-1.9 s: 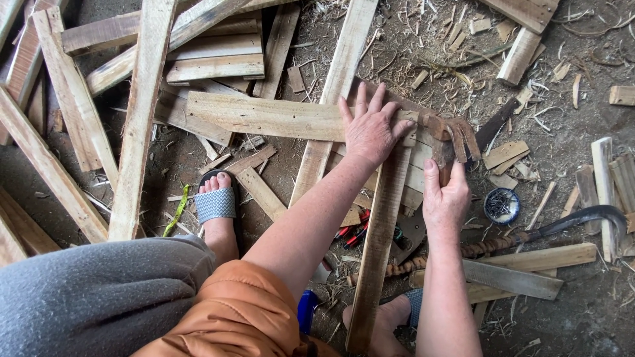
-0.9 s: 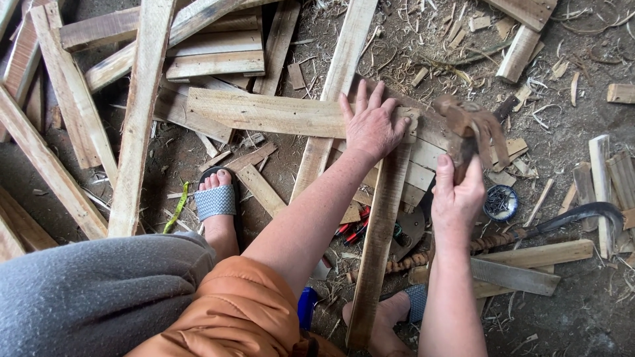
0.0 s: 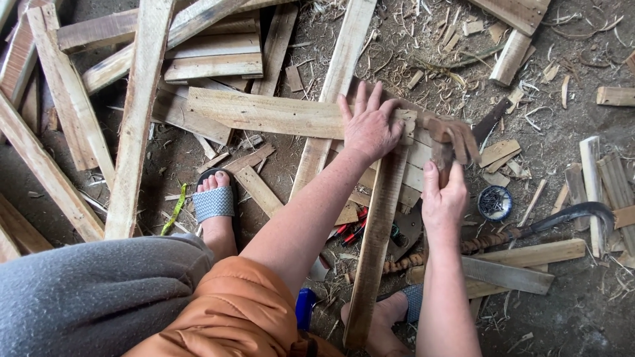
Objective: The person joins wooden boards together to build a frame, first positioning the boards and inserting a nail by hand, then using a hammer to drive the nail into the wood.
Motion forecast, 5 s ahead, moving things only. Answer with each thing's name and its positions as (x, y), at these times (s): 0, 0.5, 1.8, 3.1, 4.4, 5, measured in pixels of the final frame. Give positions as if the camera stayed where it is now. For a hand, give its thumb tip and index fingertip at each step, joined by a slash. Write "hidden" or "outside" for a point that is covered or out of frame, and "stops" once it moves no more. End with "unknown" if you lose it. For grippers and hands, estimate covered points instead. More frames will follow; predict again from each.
claw hammer with wooden handle: (444, 159) (432, 158) (455, 176) (419, 217) (496, 257) (405, 212)
L-shaped frame of two joined wooden boards: (389, 178) (389, 179) (390, 181) (394, 191) (421, 211) (308, 189)
left hand: (404, 123)/(399, 103) (381, 155)/(397, 99) (370, 148)/(398, 104) (381, 209)/(378, 171) (362, 252)/(361, 211) (237, 208)/(284, 161)
right hand: (428, 162)/(430, 166) (420, 161)/(429, 163) (430, 168)/(449, 153) (418, 192)/(418, 190) (518, 223)/(518, 220) (389, 215)/(396, 217)

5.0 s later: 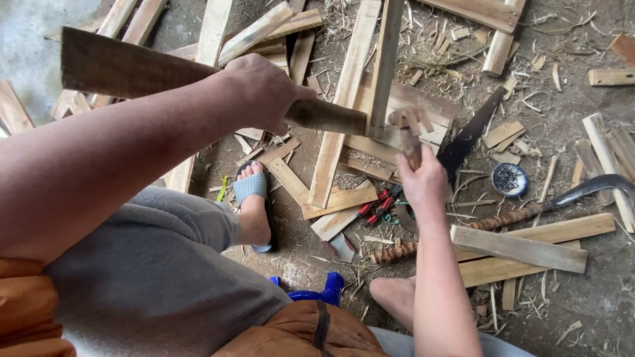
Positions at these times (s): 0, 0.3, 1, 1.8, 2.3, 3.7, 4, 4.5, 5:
claw hammer with wooden handle: (412, 154) (416, 149) (419, 157) (432, 139) (440, 130) (418, 152) (435, 145) (474, 131) (430, 152)
left hand: (278, 131)/(311, 100) (278, 130)/(313, 99) (265, 128)/(303, 96) (275, 126)/(302, 97) (275, 123)/(306, 96) (279, 127)/(306, 100) stops
right hand: (399, 158)/(405, 161) (401, 148)/(409, 154) (404, 152)/(411, 151) (420, 142)/(426, 143) (426, 133)/(431, 139) (405, 153)/(410, 163) (422, 144)/(428, 148) (465, 120)/(468, 117) (421, 150)/(424, 163)

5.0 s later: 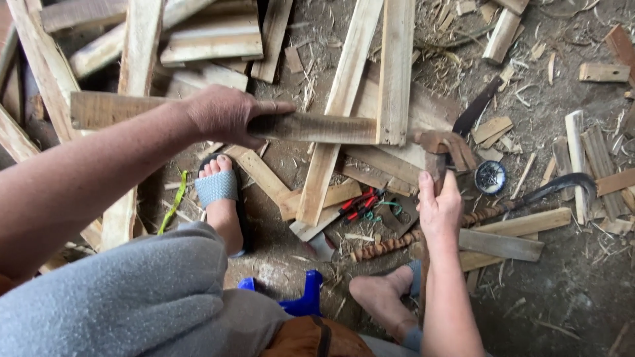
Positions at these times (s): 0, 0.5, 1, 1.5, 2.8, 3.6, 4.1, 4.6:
claw hammer with wooden handle: (436, 174) (500, 175) (434, 169) (462, 168) (461, 171) (445, 168) (441, 169) (440, 171)
L-shaped frame of two joined wooden boards: (332, 129) (333, 129) (334, 130) (333, 130) (339, 129) (342, 133) stops
left hand: (261, 141)/(293, 103) (259, 146)/(293, 106) (262, 147)/(294, 108) (263, 145)/(293, 106) (269, 148)/(299, 108) (275, 152)/(305, 113) stops
right hand: (427, 172)/(426, 184) (490, 176)/(485, 167) (422, 170)/(425, 178) (455, 162)/(451, 170) (449, 165)/(458, 169) (434, 167)/(436, 178) (433, 163)/(435, 177) (430, 167)/(430, 177)

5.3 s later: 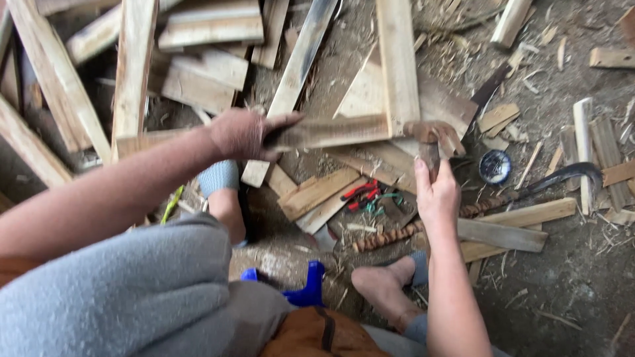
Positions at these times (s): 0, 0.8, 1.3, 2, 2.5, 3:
claw hammer with wooden handle: (431, 164) (510, 173) (454, 162) (462, 157) (446, 167) (466, 223)
L-shaped frame of two joined wooden boards: (342, 131) (341, 132) (343, 133) (345, 131) (353, 116) (390, 28)
left hand: (277, 155)/(297, 114) (272, 159)/(296, 117) (277, 162)/(296, 120) (277, 158)/(299, 117) (282, 159)/(283, 118) (263, 114)/(263, 28)
right hand: (418, 161)/(428, 170) (505, 178)/(508, 156) (444, 159)/(444, 172) (442, 160)/(454, 160) (431, 167)/(445, 167) (424, 161)/(440, 144)

